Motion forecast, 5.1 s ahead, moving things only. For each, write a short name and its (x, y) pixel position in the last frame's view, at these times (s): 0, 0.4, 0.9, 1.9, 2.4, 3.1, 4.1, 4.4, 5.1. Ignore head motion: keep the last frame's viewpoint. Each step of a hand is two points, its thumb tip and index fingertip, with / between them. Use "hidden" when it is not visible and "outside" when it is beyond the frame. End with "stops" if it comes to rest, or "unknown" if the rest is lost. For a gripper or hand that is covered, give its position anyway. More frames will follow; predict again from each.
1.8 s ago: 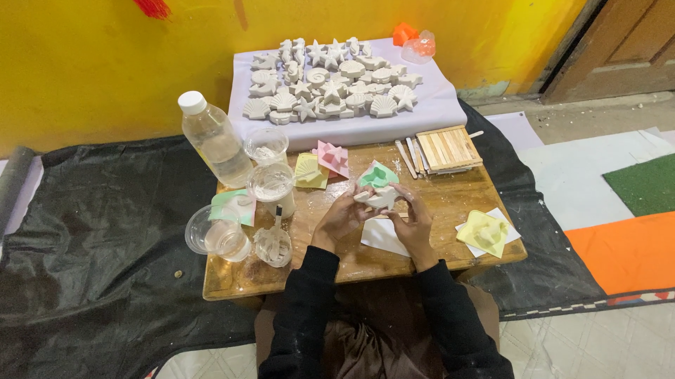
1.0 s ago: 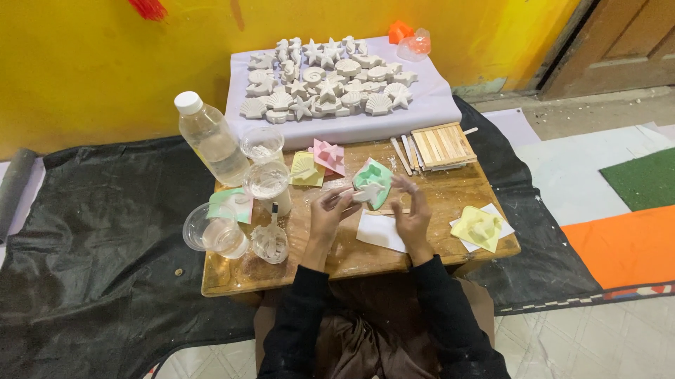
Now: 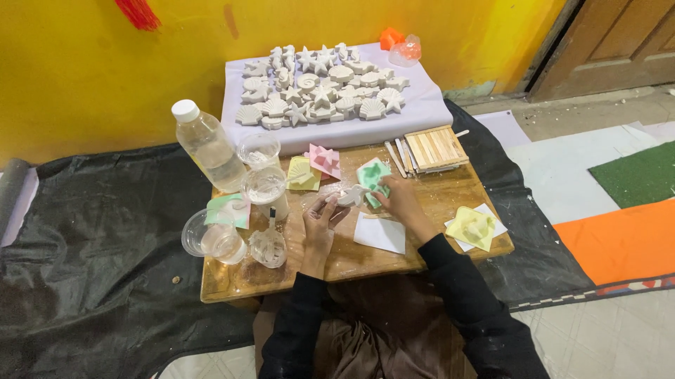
white plaster seahorse figure: (350, 197) (353, 199) (352, 197) (356, 200) (357, 200) (359, 199) (360, 204) (362, 206) (365, 208)
mint green silicone mold: (373, 179) (373, 173) (360, 164) (347, 165) stops
wooden craft stick: hidden hidden (384, 217) (384, 217) (384, 217) (396, 213) (387, 168) (391, 170) (397, 174)
left hand: (336, 199)/(336, 194) (337, 200)/(337, 194) (334, 200)/(335, 194) (338, 202)/(339, 195) (339, 203)/(340, 196) (342, 202)/(342, 195) (342, 206)/(344, 199) (345, 206)/(345, 199) (349, 208)/(349, 201)
right hand: (372, 197)/(377, 192) (370, 197)/(376, 187) (379, 157)/(379, 154) (356, 168)/(361, 164) (382, 184)/(382, 179) (399, 218)/(398, 217) (390, 178)/(390, 177) (380, 180)/(379, 180) (393, 185)/(399, 185)

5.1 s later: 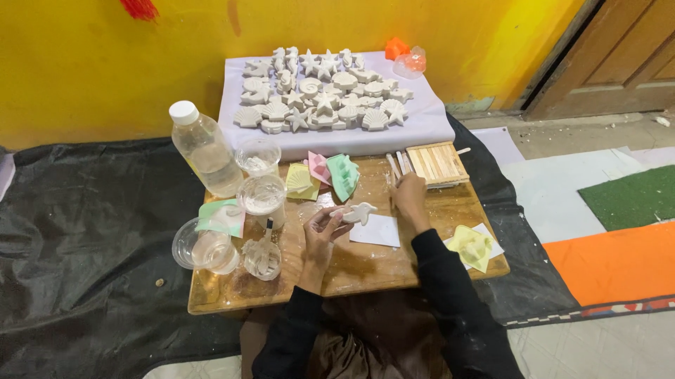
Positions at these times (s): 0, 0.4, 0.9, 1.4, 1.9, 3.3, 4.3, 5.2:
white plaster seahorse figure: (359, 214) (360, 210) (358, 209) (358, 209) (356, 210) (358, 214) (362, 213) (372, 221)
wooden craft stick: (392, 181) (403, 196) (387, 169) (416, 201) (411, 202) (411, 211) (397, 177) (397, 177)
right hand: (387, 190)/(392, 191) (403, 210)/(401, 209) (387, 173)/(390, 175) (413, 213)/(416, 219) (408, 211)/(409, 215) (413, 220)/(414, 224) (393, 196)/(390, 209) (371, 235)/(396, 197)

